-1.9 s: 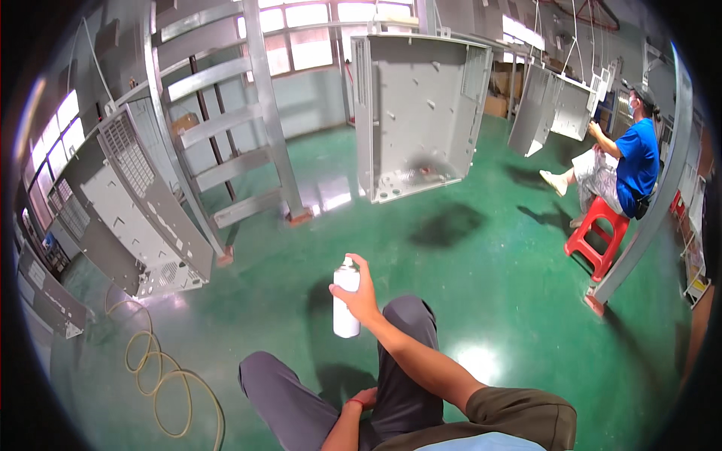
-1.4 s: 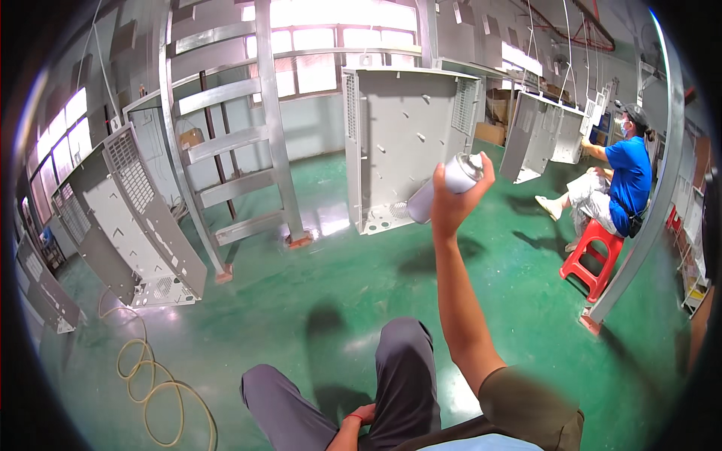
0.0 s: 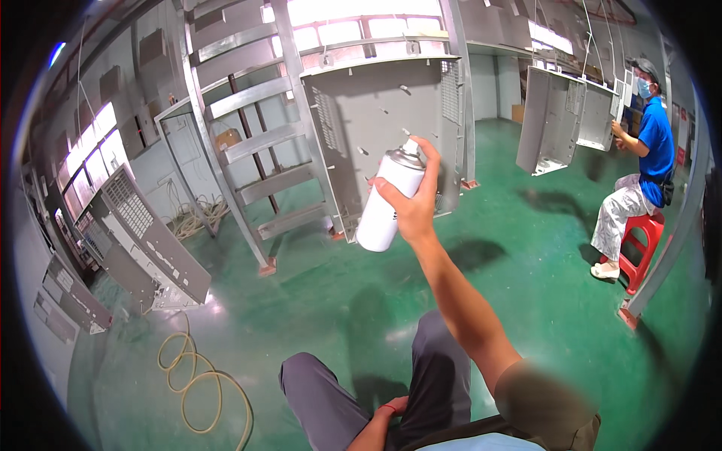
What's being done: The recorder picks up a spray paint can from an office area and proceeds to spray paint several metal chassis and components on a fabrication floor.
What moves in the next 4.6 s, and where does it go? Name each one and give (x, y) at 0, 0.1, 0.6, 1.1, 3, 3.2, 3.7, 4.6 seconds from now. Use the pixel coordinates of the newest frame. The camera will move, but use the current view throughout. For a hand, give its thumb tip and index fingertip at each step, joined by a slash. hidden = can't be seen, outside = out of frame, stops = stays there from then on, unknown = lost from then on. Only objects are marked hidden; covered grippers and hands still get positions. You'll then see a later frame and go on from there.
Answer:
white spray paint can: (389, 198) (379, 199) (398, 261) (407, 305) (456, 277) (458, 275) (465, 265) (485, 253)
left hand: (418, 406)/(415, 399) (418, 405)/(415, 399) (431, 397)/(429, 393) (432, 396)/(437, 391) (471, 371)/(472, 365) (477, 369)/(474, 363) (487, 357)/(485, 351) (499, 346)/(498, 341)
right hand: (376, 181)/(411, 140) (372, 181)/(404, 139) (392, 246)/(409, 211) (412, 281)/(420, 280) (456, 252)/(455, 252) (460, 249)/(459, 249) (469, 240)/(468, 241) (487, 230)/(485, 231)

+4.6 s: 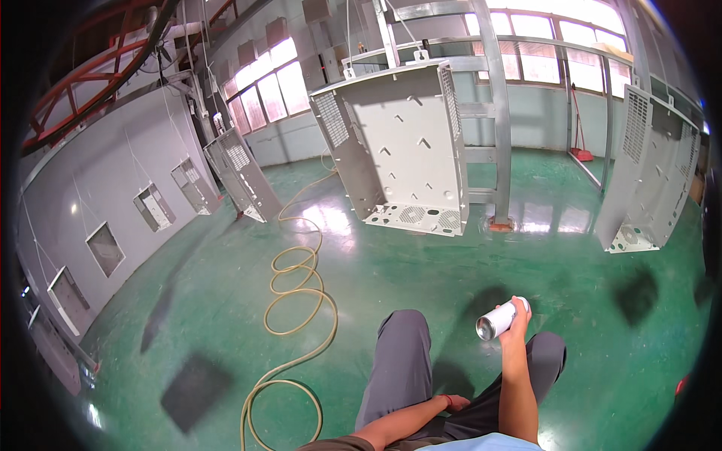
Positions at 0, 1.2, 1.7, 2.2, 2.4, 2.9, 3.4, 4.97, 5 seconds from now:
white spray paint can: (501, 319) (580, 266) (679, 206) (681, 203) (682, 207) (669, 207) (676, 210) (591, 364) (591, 363)
left hand: (462, 413)/(470, 410) (493, 409)/(496, 404) (506, 412)/(509, 405) (519, 413)/(520, 405) (525, 413)/(525, 404) (535, 411)/(537, 404) (544, 409)/(547, 402) (568, 409)/(571, 404) (568, 408)/(571, 403)
right hand: (514, 297)/(525, 298) (582, 249)/(609, 235) (681, 182)/(704, 183) (684, 181)/(706, 186) (685, 185)/(707, 190) (676, 190)/(686, 165) (683, 194)/(690, 167) (593, 344)/(598, 329) (593, 345)/(597, 329)

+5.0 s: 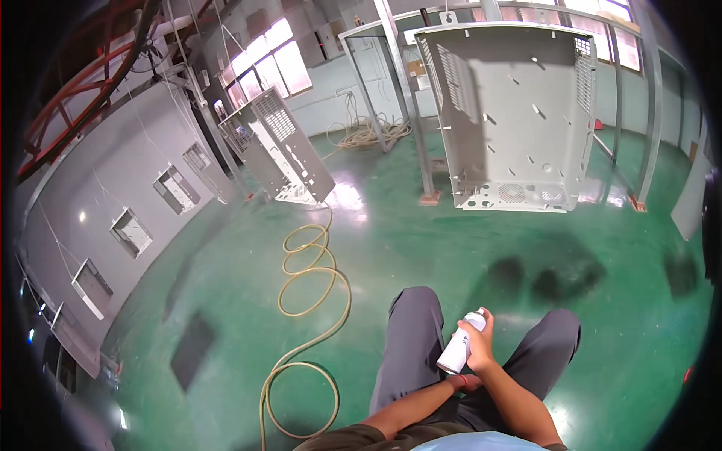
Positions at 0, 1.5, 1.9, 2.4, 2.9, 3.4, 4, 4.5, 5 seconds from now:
white spray paint can: (463, 343) (507, 343) (503, 347) (513, 350) (529, 351) (551, 345) (599, 318) (613, 310) (625, 316)
left hand: (477, 388)/(484, 384) (503, 385)/(508, 380) (510, 382)/(515, 378) (519, 384)/(522, 379) (527, 386)/(531, 381) (540, 384)/(543, 379) (557, 386)/(556, 382) (571, 384)/(569, 382) (576, 381)/(576, 378)
right hand: (460, 323)/(479, 309) (495, 328)/(512, 311) (498, 329)/(515, 310) (509, 332)/(523, 313) (525, 333)/(538, 313) (549, 327)/(559, 307) (596, 304)/(605, 287) (624, 289)/(613, 291) (620, 311)/(633, 280)

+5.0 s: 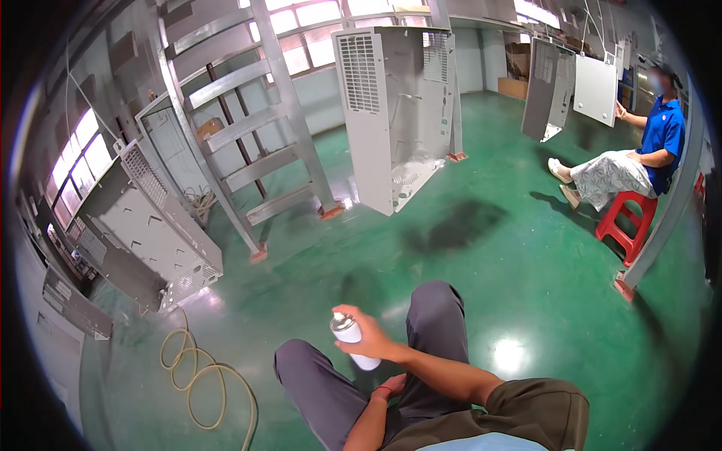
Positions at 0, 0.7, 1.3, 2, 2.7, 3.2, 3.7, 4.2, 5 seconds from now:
white spray paint can: (354, 342) (470, 130) (475, 147) (465, 143) (468, 146) (460, 209) (470, 205) (525, 204) (564, 122)
left hand: (413, 380)/(415, 375) (438, 367)/(436, 359) (451, 359)/(449, 352) (459, 362)/(456, 357) (474, 349)/(471, 343) (461, 355)/(460, 352) (493, 352)/(491, 353) (506, 356)/(504, 358) (525, 357)/(528, 355)
right hand: (346, 338)/(344, 305) (459, 112)/(488, 91) (465, 131)/(493, 109) (469, 125)/(471, 94) (467, 132)/(467, 100) (450, 195)/(454, 173) (465, 186)/(470, 172) (526, 183)/(536, 174) (567, 107)/(565, 93)

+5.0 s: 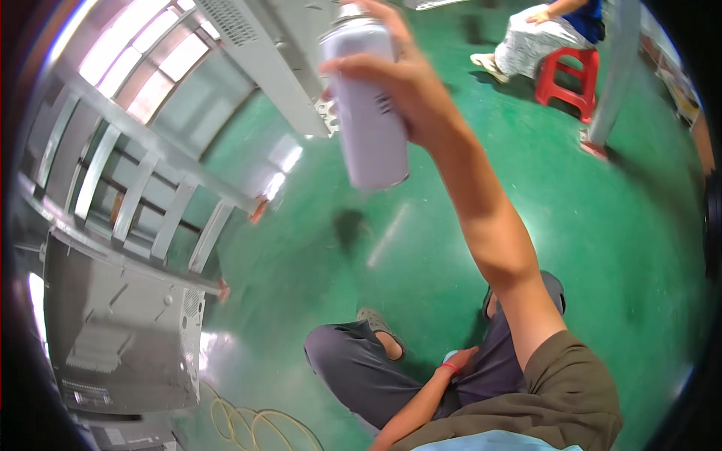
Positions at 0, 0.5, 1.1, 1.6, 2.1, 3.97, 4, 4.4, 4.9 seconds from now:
white spray paint can: (365, 104) (389, 61) (418, 15) (410, 9) (371, 4) (339, 56) (340, 57) (378, 20) outside
left hand: (473, 358)/(478, 351) (486, 340)/(482, 335) (474, 335)/(476, 326) (482, 327)/(481, 320) (481, 320)/(480, 313) unknown

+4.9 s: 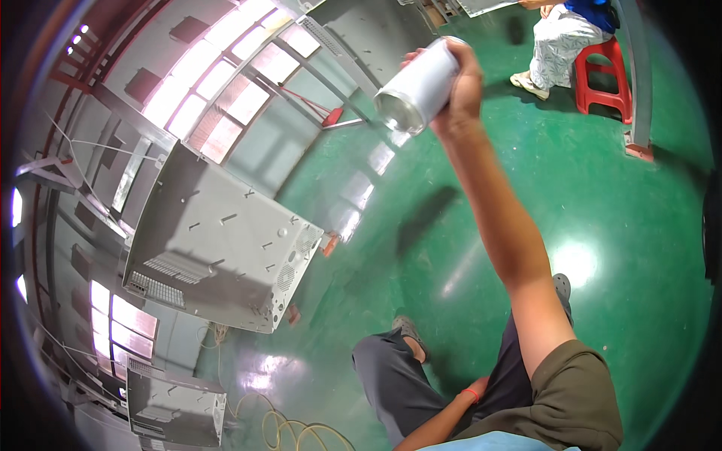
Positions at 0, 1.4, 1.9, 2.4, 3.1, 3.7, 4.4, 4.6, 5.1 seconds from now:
white spray paint can: (420, 88) (448, 65) (458, 55) (464, 48) (461, 38) (431, 26) (408, 46) (405, 48) (397, 41)
right hand: (447, 42)/(435, 43) (467, 42)/(444, 45) (476, 32)/(451, 36) (481, 25)/(460, 29) (477, 15)/(457, 18) (417, 17)/outside (390, 47)/(391, 17) (389, 48)/(390, 21) (390, 52)/(388, 24)

